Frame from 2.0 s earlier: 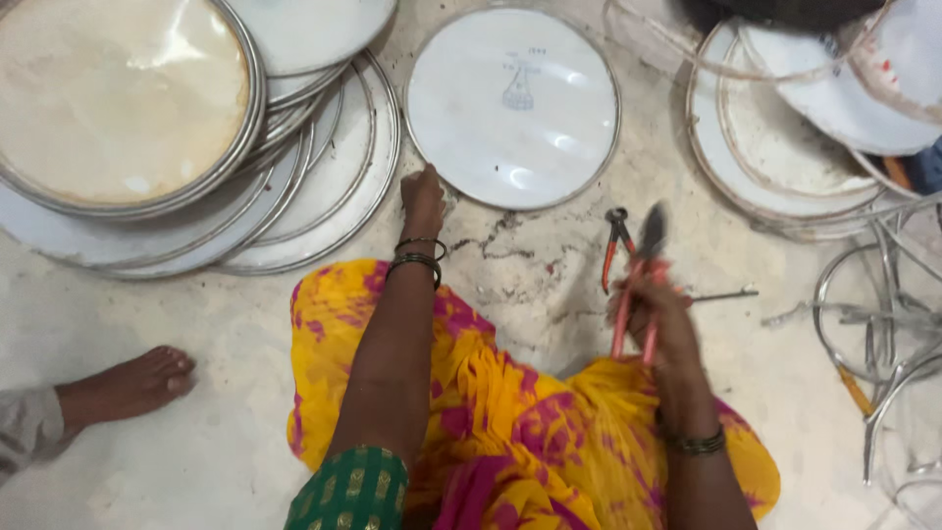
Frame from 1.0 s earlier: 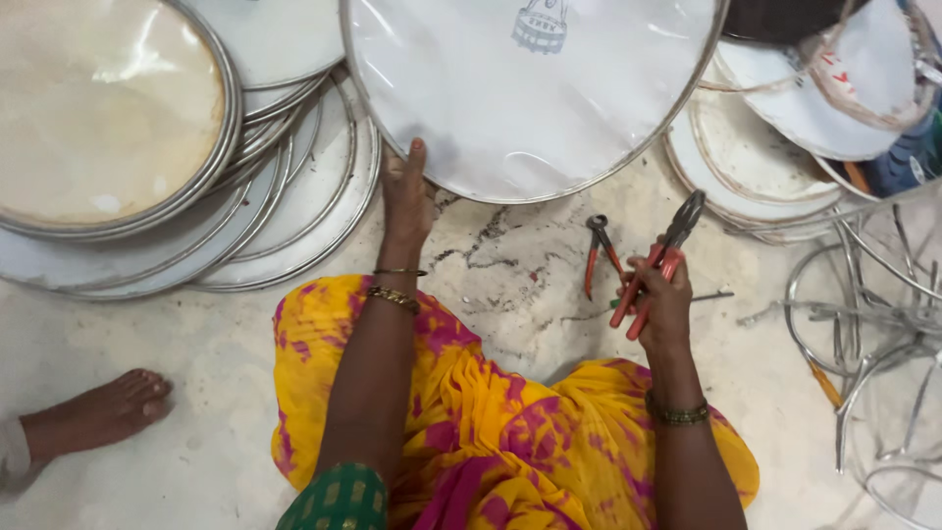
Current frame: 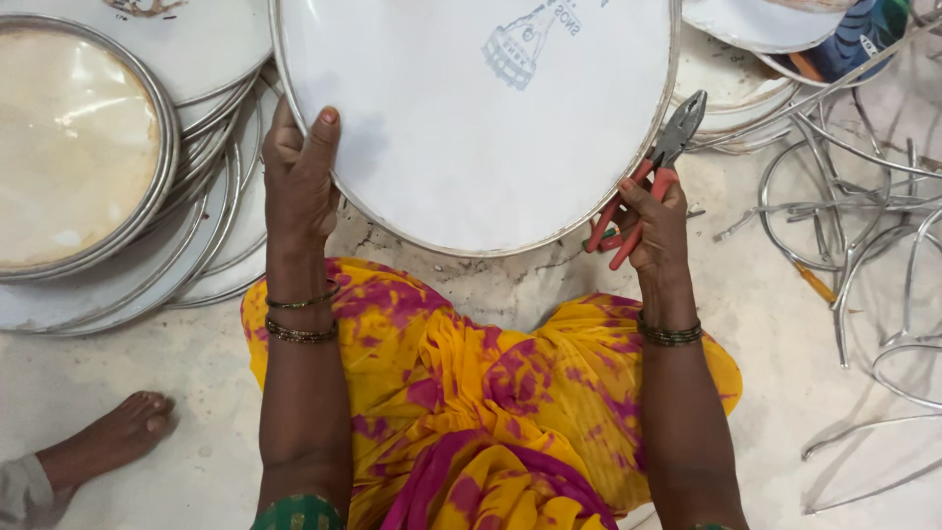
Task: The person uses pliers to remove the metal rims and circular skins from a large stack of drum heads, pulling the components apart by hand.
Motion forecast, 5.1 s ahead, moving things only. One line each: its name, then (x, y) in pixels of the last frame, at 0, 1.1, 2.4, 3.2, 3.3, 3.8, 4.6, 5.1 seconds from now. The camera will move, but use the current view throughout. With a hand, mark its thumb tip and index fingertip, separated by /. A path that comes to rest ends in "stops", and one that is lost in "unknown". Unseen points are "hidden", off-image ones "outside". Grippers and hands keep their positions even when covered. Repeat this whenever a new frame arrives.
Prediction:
white drum head with metal rim: (475, 81) (503, 52) (524, 30) (512, 35) (472, 35) (388, 49) (406, 63) (403, 69)
red-handled combination pliers: (652, 174) (650, 190) (673, 196) (663, 187) (627, 207) (526, 266) (511, 257) (502, 256)
left hand: (331, 115)/(325, 83) (288, 106)/(319, 84) (253, 118)/(317, 86) (259, 121)/(299, 109) (260, 128)/(296, 108) (253, 144)/(277, 120) (291, 153)/(309, 132) (297, 153)/(311, 130)
right hand: (624, 183)/(636, 167) (617, 192)/(640, 155) (641, 193)/(668, 164) (638, 182)/(656, 170) (606, 200)/(613, 177) (512, 268)/(511, 266) (511, 270)/(512, 271) (499, 270)/(499, 254)

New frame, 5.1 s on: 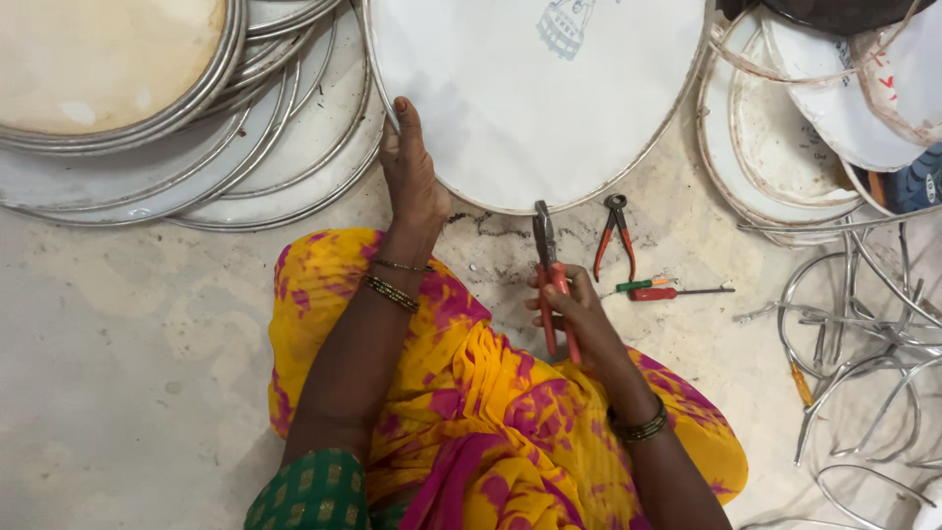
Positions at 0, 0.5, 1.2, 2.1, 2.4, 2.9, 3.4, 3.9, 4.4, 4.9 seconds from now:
white drum head with metal rim: (537, 56) (563, 37) (681, 97) (689, 331) (735, 280) outside (482, 79) (592, 203) (567, 163) outside
red-handled combination pliers: (552, 277) (563, 257) (584, 251) hidden hidden (580, 252) (573, 297) (575, 319) (599, 310) (581, 270)
left hand: (399, 105)/(407, 80) (364, 28)/(363, 34) (583, 46)/(571, 19) (711, 444)/(705, 426) (715, 345)/(712, 309) outside outside (520, 214)/(522, 229) (460, 111)/(459, 148) outside
right hand: (549, 291)/(546, 272) (544, 284)/(551, 280) (570, 270)/(570, 277) (584, 272)/(577, 280) (586, 260)/(580, 265) (559, 272)/(566, 280) (548, 326)/(562, 318) (542, 334)/(559, 314) (564, 313)/(572, 308) (561, 281)/(575, 282)

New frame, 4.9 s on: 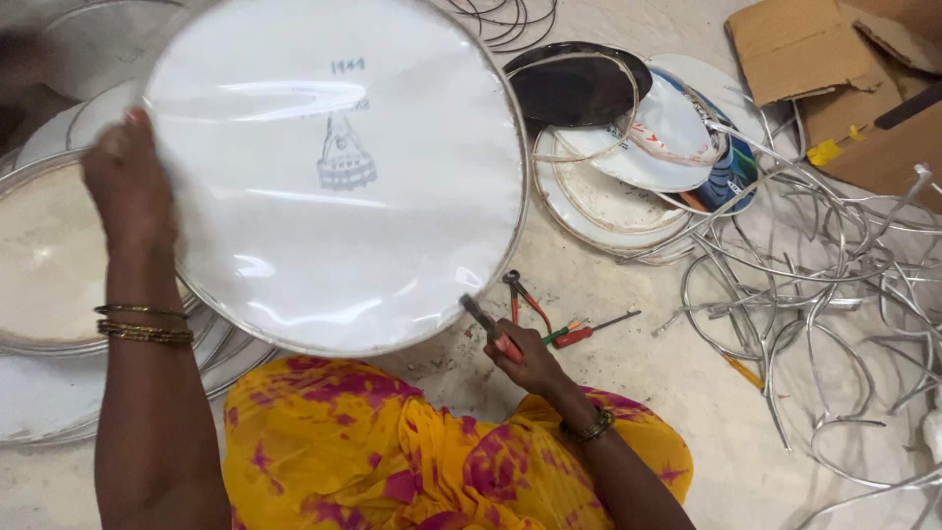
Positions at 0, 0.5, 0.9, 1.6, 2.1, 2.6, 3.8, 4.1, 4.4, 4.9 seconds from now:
white drum head with metal rim: (336, 174) (621, 287) (591, 342) (315, 189) (423, 255) (375, 194) (391, 145) (341, 234) (404, 258) (439, 202)
red-handled combination pliers: (497, 336) hidden hidden (473, 350) (416, 377) (509, 330) (498, 311) (463, 360) (409, 380) (535, 294)
left hand: (136, 111)/(161, 141) (525, 326)/(537, 309) (592, 432)/(592, 400) (135, 142)/(145, 166) (391, 269)/(406, 281) (224, 173)/(233, 186) (227, 83)/(237, 88) (222, 215)/(215, 225) (395, 298)/(403, 316) (264, 204)/(322, 206)
right hand: (486, 349)/(499, 347) (504, 326)/(507, 346) (507, 323)/(509, 344) (463, 381)/(478, 372) (416, 412)/(408, 357) (491, 351)/(499, 349) (490, 338)/(501, 345) (456, 392)/(464, 376) (420, 416)/(409, 368) (495, 337)/(509, 330)

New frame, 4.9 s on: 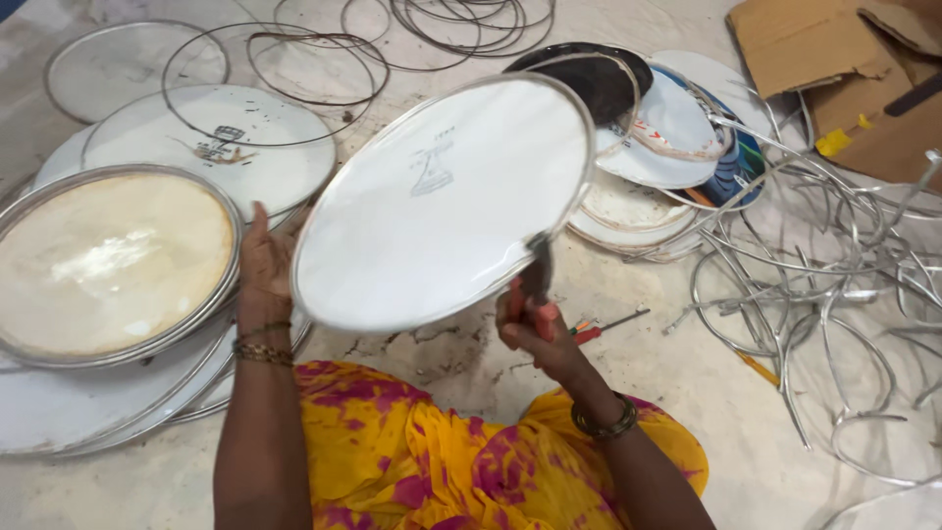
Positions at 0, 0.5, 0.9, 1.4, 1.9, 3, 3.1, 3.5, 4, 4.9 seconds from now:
white drum head with metal rim: (445, 203) (414, 215) (365, 166) (596, 261) (480, 169) (495, 245) (483, 230) (362, 142) (611, 311) (385, 204)
red-handled combination pliers: (540, 290) (498, 306) (488, 313) (484, 323) (481, 332) (459, 366) (461, 364) (479, 319) (464, 332) (433, 356)
left hand: (277, 210)/(332, 211) (262, 239)/(309, 226) (242, 191)/(244, 181) (496, 314)/(519, 287) (364, 227)/(363, 228) (427, 307)/(433, 327) (401, 289)/(406, 303) (218, 196)/(218, 184) (529, 363)/(565, 347) (308, 271)/(318, 290)
right hand: (502, 333)/(516, 326) (481, 338)/(483, 330) (472, 337)/(470, 332) (475, 363)/(472, 363) (471, 352)/(483, 367) (456, 379)/(456, 341) (459, 376)/(457, 337) (467, 343)/(474, 339) (466, 350)/(471, 364) (435, 384)/(449, 365)

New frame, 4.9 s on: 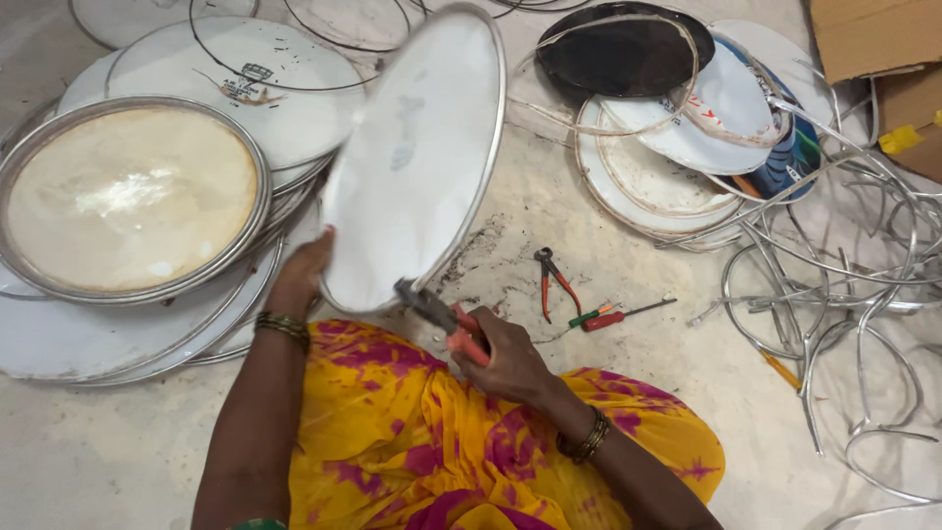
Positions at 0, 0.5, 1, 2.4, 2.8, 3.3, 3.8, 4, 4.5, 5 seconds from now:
white drum head with metal rim: (415, 162) (502, 188) (416, 99) (508, 200) (495, 171) (573, 117) (613, 295) (542, 149) (396, 154) (502, 179)
red-handled combination pliers: (453, 327) (475, 339) (486, 299) (466, 351) (506, 340) (494, 304) (489, 317) (488, 322) (456, 321) (474, 355)
left hand: (331, 225)/(339, 245) (405, 244)/(417, 263) (286, 140)/(254, 119) (433, 289)/(447, 313) (368, 232)/(380, 236) (430, 216)/(436, 188) (534, 342)/(564, 319) (422, 197)/(427, 180) (306, 220)/(303, 240) (387, 239)/(398, 243)
right hand: (454, 355)/(470, 337) (473, 358)/(473, 320) (474, 321)/(480, 332) (467, 377)/(471, 334) (489, 352)/(496, 333) (481, 331)/(484, 340) (482, 347)/(485, 353) (478, 336)/(485, 351) (454, 363)/(470, 342) (473, 377)/(482, 338)

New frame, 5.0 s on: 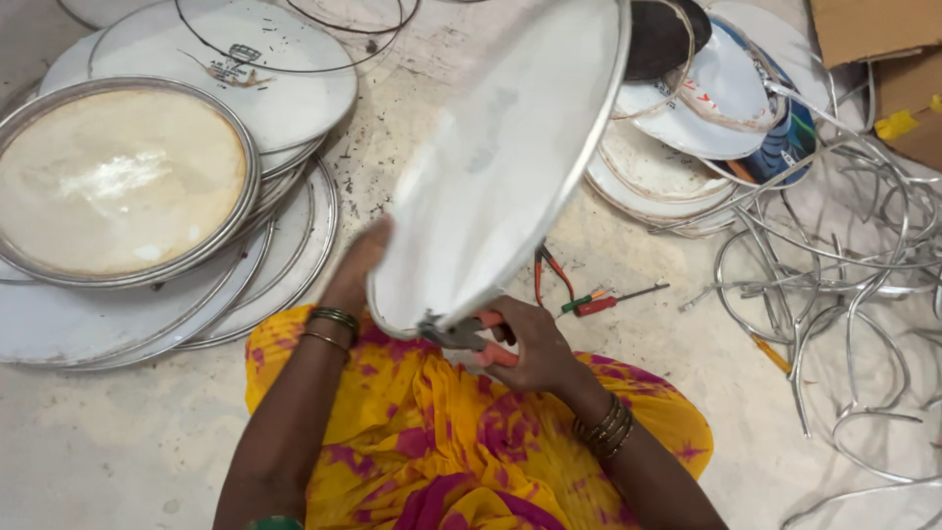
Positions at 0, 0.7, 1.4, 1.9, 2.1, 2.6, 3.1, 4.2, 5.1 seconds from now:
white drum head with metal rim: (503, 165) (651, 289) (393, 93) (515, 235) (511, 214) (475, 85) (635, 278) (482, 196) (460, 296)
red-handled combination pliers: (474, 339) (492, 307) (507, 280) (442, 364) (470, 358) (507, 266) hidden (606, 332) (650, 317)
left hand: (389, 226)/(400, 230) (575, 373)/(602, 329) (228, 149)/(254, 134) (443, 314)/(459, 325) (413, 266)/(428, 279) (333, 148)/(323, 123) (571, 339)/(571, 313) (469, 304)/(482, 307) (478, 268)/(440, 247)
right hand: (473, 360)/(482, 323) (495, 326)/(490, 323) (491, 319)/(498, 308) (464, 385)/(454, 329) (480, 374)/(484, 334) (498, 298)/(497, 298) (497, 310)/(500, 321) (627, 370)/(614, 315) (703, 360)/(700, 302)

